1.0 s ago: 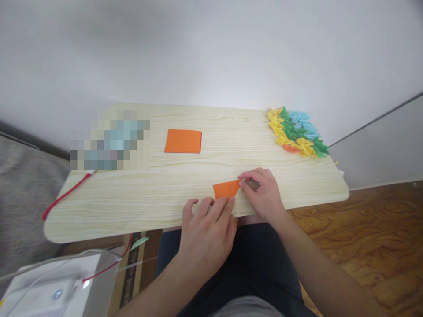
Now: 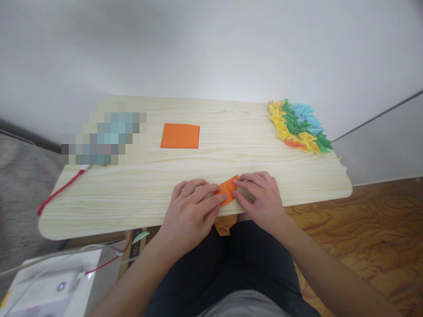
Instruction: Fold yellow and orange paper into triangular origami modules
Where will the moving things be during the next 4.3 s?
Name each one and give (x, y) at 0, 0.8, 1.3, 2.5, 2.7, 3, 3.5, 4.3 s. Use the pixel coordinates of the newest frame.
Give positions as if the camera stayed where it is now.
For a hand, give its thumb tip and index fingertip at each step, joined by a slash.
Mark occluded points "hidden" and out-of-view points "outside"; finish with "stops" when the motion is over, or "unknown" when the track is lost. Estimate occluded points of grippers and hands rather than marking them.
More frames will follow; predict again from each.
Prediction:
folded orange paper: (227, 189) (230, 186) (230, 185) (228, 186) (229, 185) (228, 189) (226, 207) (263, 135)
left hand: (219, 203)/(228, 199) (225, 194)/(226, 196) (224, 191)/(222, 193) (218, 192)/(223, 192) (219, 193)/(223, 193) (219, 200)/(224, 197) (225, 222)/(234, 218) (231, 140)/(242, 100)
right hand: (236, 192)/(233, 184) (236, 194)/(233, 193) (234, 194)/(233, 192) (233, 194)/(233, 191) (232, 194)/(233, 191) (237, 196)/(233, 192) (236, 196)/(231, 189) (270, 118)/(265, 107)

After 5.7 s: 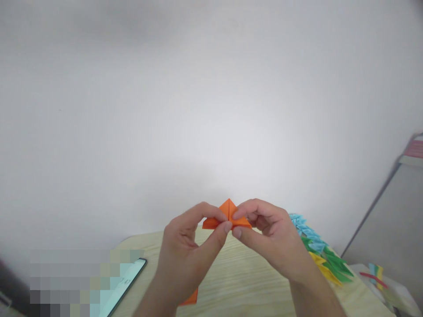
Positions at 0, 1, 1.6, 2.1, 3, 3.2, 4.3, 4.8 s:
left hand: (227, 225)/(225, 224) (220, 225)/(220, 219) (219, 220)/(215, 210) (218, 219)/(219, 210) (218, 220)/(217, 218) (218, 220)/(218, 218) (223, 219)/(222, 229) (224, 219)/(221, 233)
right hand: (233, 228)/(235, 221) (236, 226)/(241, 217) (241, 222)/(240, 230) (240, 219)/(240, 219) (242, 213)/(242, 215) (243, 212)/(241, 212) (239, 216)/(238, 219) (237, 221)/(236, 226)

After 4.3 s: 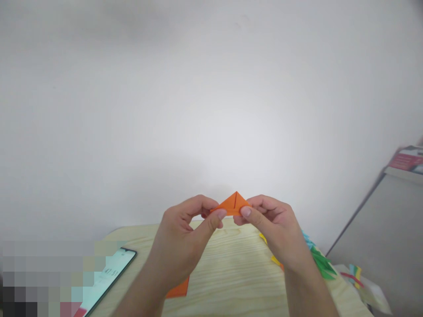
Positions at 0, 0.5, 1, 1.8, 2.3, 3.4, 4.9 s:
left hand: (224, 212)/(222, 221) (226, 211)/(221, 225) (223, 213)/(225, 209) (216, 200)/(216, 200) (227, 212)/(222, 210) (226, 214)/(221, 218) (226, 214)/(212, 212)
right hand: (240, 209)/(238, 213) (238, 214)/(236, 219) (240, 208)/(242, 215) (239, 212)/(236, 215) (238, 215)/(236, 208) (239, 211)/(246, 215) (239, 215)/(248, 196)

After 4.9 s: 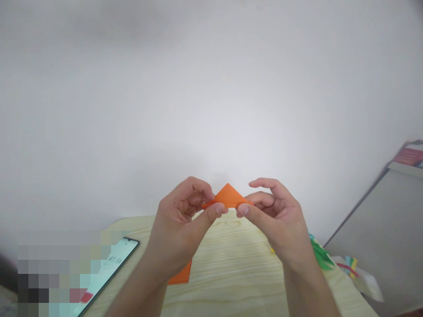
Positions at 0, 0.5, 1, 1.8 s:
folded orange paper: (228, 197) (229, 197) (233, 196) (241, 198)
left hand: (226, 206)/(212, 204) (229, 208)/(215, 202) (224, 203)/(221, 212) (225, 210)/(224, 218)
right hand: (240, 207)/(250, 188) (239, 206)/(238, 213) (244, 201)/(244, 211) (238, 206)/(239, 217)

